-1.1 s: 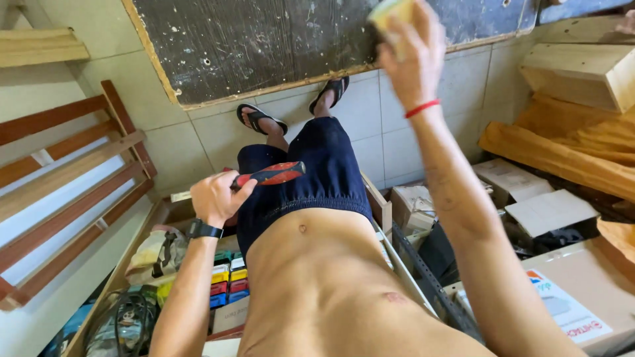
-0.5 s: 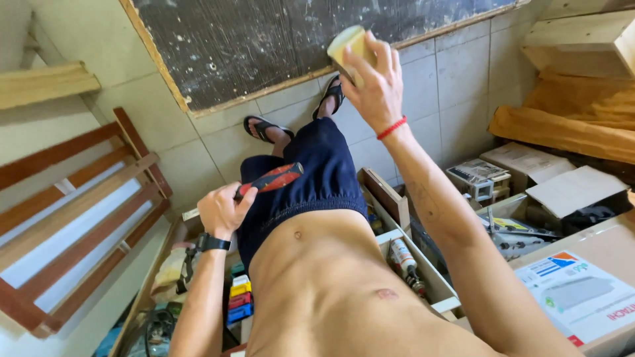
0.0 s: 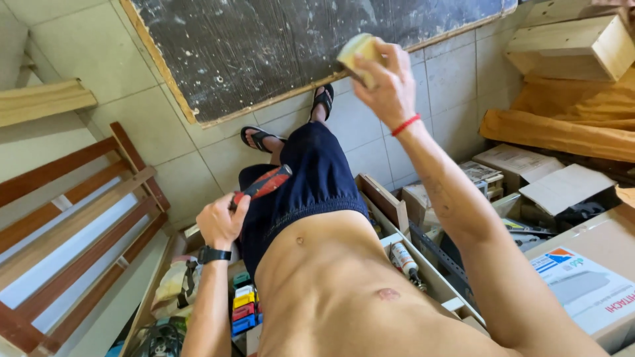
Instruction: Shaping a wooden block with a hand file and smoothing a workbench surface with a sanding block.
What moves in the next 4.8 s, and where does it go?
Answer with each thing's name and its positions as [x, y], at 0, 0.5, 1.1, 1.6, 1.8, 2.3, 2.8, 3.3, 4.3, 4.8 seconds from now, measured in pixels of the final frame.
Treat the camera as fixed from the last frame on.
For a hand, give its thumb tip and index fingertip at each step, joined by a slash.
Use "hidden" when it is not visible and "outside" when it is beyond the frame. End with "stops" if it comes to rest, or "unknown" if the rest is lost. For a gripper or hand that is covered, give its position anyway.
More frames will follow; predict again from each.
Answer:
yellow sanding block: [360, 58] [372, 55] [350, 58] [357, 64] [341, 60] [344, 52] [382, 32] [322, 69] [308, 27] [320, 20]
hand file with red and black handle: [248, 194] [243, 189] [242, 192] [240, 194] [239, 194] [236, 194] [234, 193] [234, 196] [229, 196] [228, 197]
left hand: [247, 197]/[238, 209] [240, 193]/[230, 208] [238, 194]/[233, 206] [238, 193]/[229, 214] [237, 194]/[231, 213] [233, 195]/[232, 211] [230, 196]/[224, 217] [233, 198]/[233, 213] [223, 200]/[224, 220] [224, 202]/[224, 224]
right hand: [354, 80]/[360, 62] [365, 78]/[366, 57] [346, 85]/[347, 63] [353, 89]/[356, 69] [338, 88]/[340, 67] [341, 79]/[344, 54] [375, 54]/[383, 35] [326, 92]/[320, 79] [311, 56]/[305, 31] [321, 50]/[320, 27]

